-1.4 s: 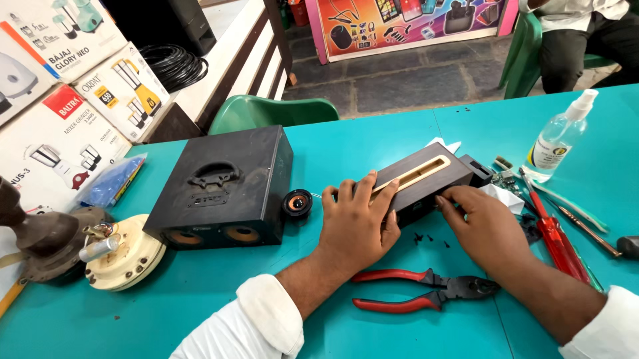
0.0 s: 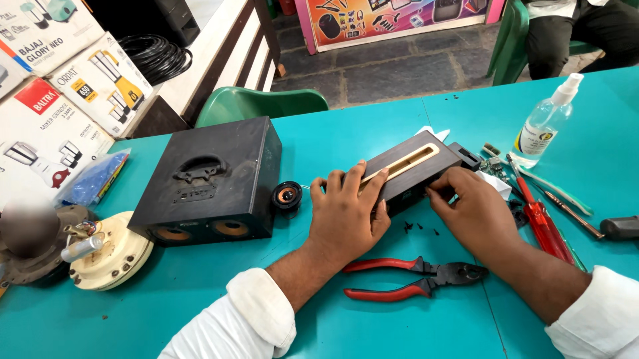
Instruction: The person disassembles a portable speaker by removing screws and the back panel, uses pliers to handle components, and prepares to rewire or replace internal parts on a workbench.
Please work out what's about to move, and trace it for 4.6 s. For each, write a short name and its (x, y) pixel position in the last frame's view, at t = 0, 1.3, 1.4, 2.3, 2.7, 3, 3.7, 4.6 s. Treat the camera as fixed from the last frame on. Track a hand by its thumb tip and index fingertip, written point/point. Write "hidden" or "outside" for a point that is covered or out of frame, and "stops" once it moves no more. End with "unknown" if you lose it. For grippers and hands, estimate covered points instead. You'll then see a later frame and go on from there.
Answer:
dark wooden speaker with gold slot: (394, 177) (394, 177) (394, 177) (394, 177) (394, 177) (394, 177) (394, 177) (377, 161)
red-handled pliers: (424, 276) (427, 278) (429, 277) (393, 197) (405, 204) (414, 203) (401, 221) (424, 213)
left hand: (380, 206)/(381, 170) (380, 193)/(370, 162) (380, 193)/(371, 161) (370, 189)/(399, 195) (395, 205)/(414, 196) (404, 199)/(408, 186) (391, 207)/(396, 201) (364, 184)/(350, 150)
right hand: (431, 195)/(438, 189) (382, 314)/(386, 288) (391, 313)/(389, 290) (404, 251)/(391, 245) (400, 235)/(391, 231) (420, 239)/(402, 228) (409, 253)/(410, 248) (437, 221)/(427, 232)

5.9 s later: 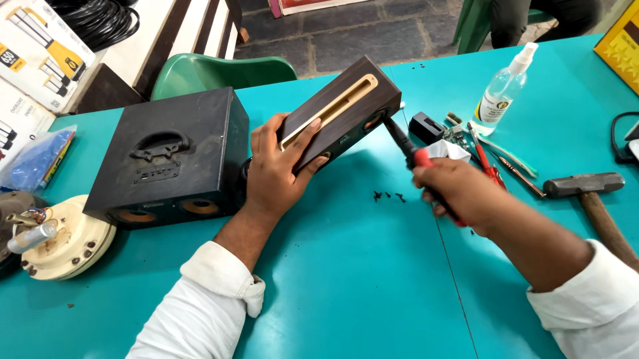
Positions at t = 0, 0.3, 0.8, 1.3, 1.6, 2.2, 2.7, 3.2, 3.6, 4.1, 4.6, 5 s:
red-handled pliers: (417, 163) (422, 151) (423, 161) (416, 166) (414, 166) (413, 167) (414, 168) (416, 167) (416, 168) (419, 166) (425, 163) (419, 162)
right hand: (420, 175)/(419, 187) (423, 179)/(434, 167) (442, 157)/(435, 176) (438, 161)/(413, 180) (438, 166)/(421, 188) (435, 163)/(412, 182) (433, 167)/(412, 182) (437, 167)/(422, 187) (435, 164)/(415, 182) (422, 174)/(414, 188) (429, 182)/(431, 191) (438, 165)/(413, 177)

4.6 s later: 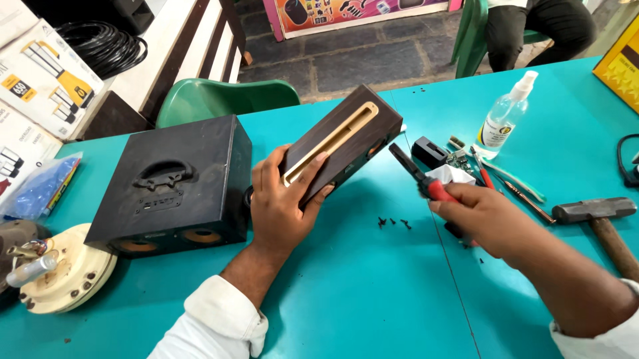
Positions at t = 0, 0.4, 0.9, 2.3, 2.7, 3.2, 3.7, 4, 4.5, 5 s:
red-handled pliers: (430, 187) (424, 188) (434, 173) (431, 185) (443, 173) (453, 173) (428, 184) (435, 185) (450, 173) (430, 183)
left hand: (332, 185)/(324, 154) (333, 188)/(323, 156) (335, 185)/(328, 154) (336, 189)/(325, 157) (335, 186)/(326, 155) (325, 178)/(312, 149) (333, 188)/(320, 157) stops
right hand: (435, 208)/(437, 216) (444, 192)/(418, 203) (438, 209)/(449, 199) (452, 186)/(429, 198) (444, 206)/(452, 193) (458, 186)/(439, 180) (447, 190)/(420, 195) (443, 191)/(423, 195) (454, 199)/(464, 206) (444, 190)/(422, 196)

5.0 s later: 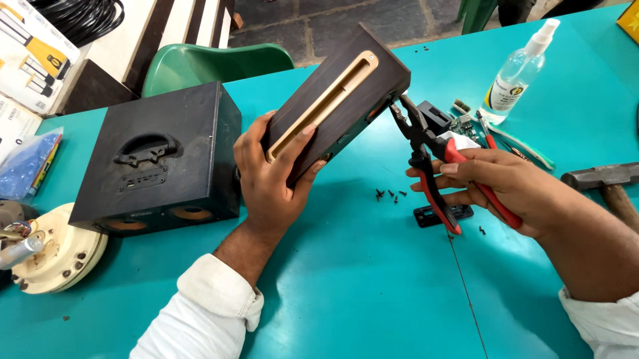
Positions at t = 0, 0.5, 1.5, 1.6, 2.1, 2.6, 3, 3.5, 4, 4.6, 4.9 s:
dark wooden speaker with gold slot: (332, 106) (329, 111) (320, 107) (322, 108) (324, 108) (328, 111) (332, 110) (315, 102) (323, 106) (328, 108) (328, 109)
red-handled pliers: (432, 155) (440, 136) (436, 151) (436, 150) (428, 155) (429, 157) (448, 142) (458, 131) (410, 174) (412, 172) (415, 170)
left hand: (326, 161)/(311, 129) (324, 157)/(312, 126) (320, 157)/(303, 126) (321, 158)/(305, 128) (322, 159)/(306, 128) (324, 163)/(309, 131) (328, 161)/(315, 131) (315, 152)/(296, 123) (319, 160)/(303, 130) (324, 165)/(308, 132) (325, 164)/(308, 133)
right hand: (448, 162)/(423, 168) (454, 159)/(457, 152) (450, 159)/(424, 156) (447, 159)/(425, 156) (455, 153)/(422, 160) (453, 155)/(420, 165) (446, 181)/(458, 160) (454, 154)/(453, 152) (437, 179)/(404, 183) (434, 171)/(403, 184) (430, 171)/(405, 182)

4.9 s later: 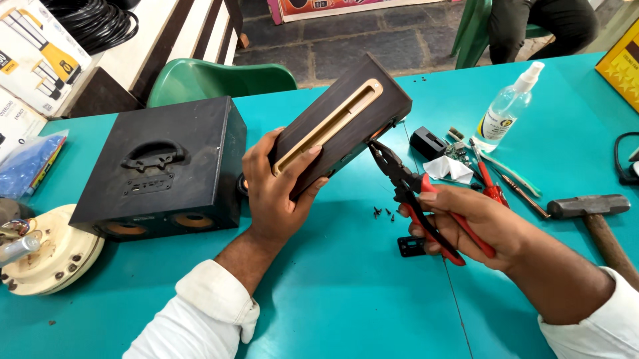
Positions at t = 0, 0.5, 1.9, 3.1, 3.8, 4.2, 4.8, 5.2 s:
red-handled pliers: (413, 188) (420, 176) (413, 187) (415, 187) (432, 174) (414, 188) (424, 171) (419, 188)
right hand: (427, 191)/(404, 200) (420, 205)/(430, 194) (423, 195)/(405, 202) (435, 194)/(411, 199) (436, 199)/(438, 202) (429, 196)/(408, 198) (432, 198)/(442, 185) (432, 202)/(412, 199)

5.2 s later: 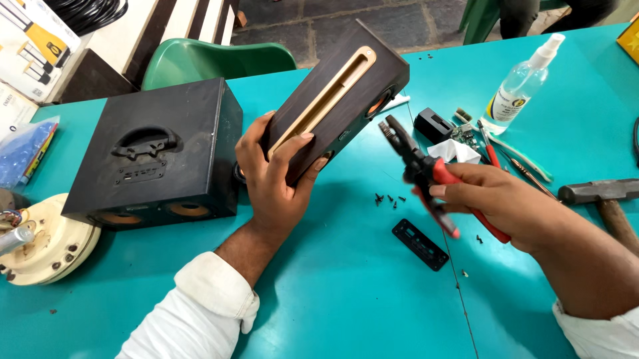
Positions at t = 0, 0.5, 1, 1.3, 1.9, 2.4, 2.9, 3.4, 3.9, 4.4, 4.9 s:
dark wooden speaker with gold slot: (332, 105) (340, 108) (335, 101) (337, 103) (335, 103) (337, 103) (342, 108) (335, 103) (344, 110) (334, 117) (335, 129)
red-handled pliers: (424, 173) (423, 174) (434, 152) (423, 174) (430, 148) (431, 166) (424, 173) (437, 155) (429, 166) (433, 166) (436, 155)
left hand: (326, 157)/(307, 133) (332, 162)/(315, 139) (328, 156)/(311, 134) (331, 159)/(313, 137) (331, 157)/(313, 133) (330, 159)/(313, 138) (335, 164)/(318, 143) (330, 157)/(310, 135) (335, 162)/(318, 143) (328, 157)/(311, 140) (331, 160)/(318, 139)
right hand: (438, 188)/(417, 184) (423, 189)/(413, 189) (434, 178)/(435, 163) (434, 190)/(416, 189) (442, 172)/(443, 162) (444, 183)/(420, 176) (428, 184)/(413, 191) (435, 177)/(443, 170) (425, 187)/(429, 191) (432, 186)/(436, 179) (434, 176)/(446, 169)

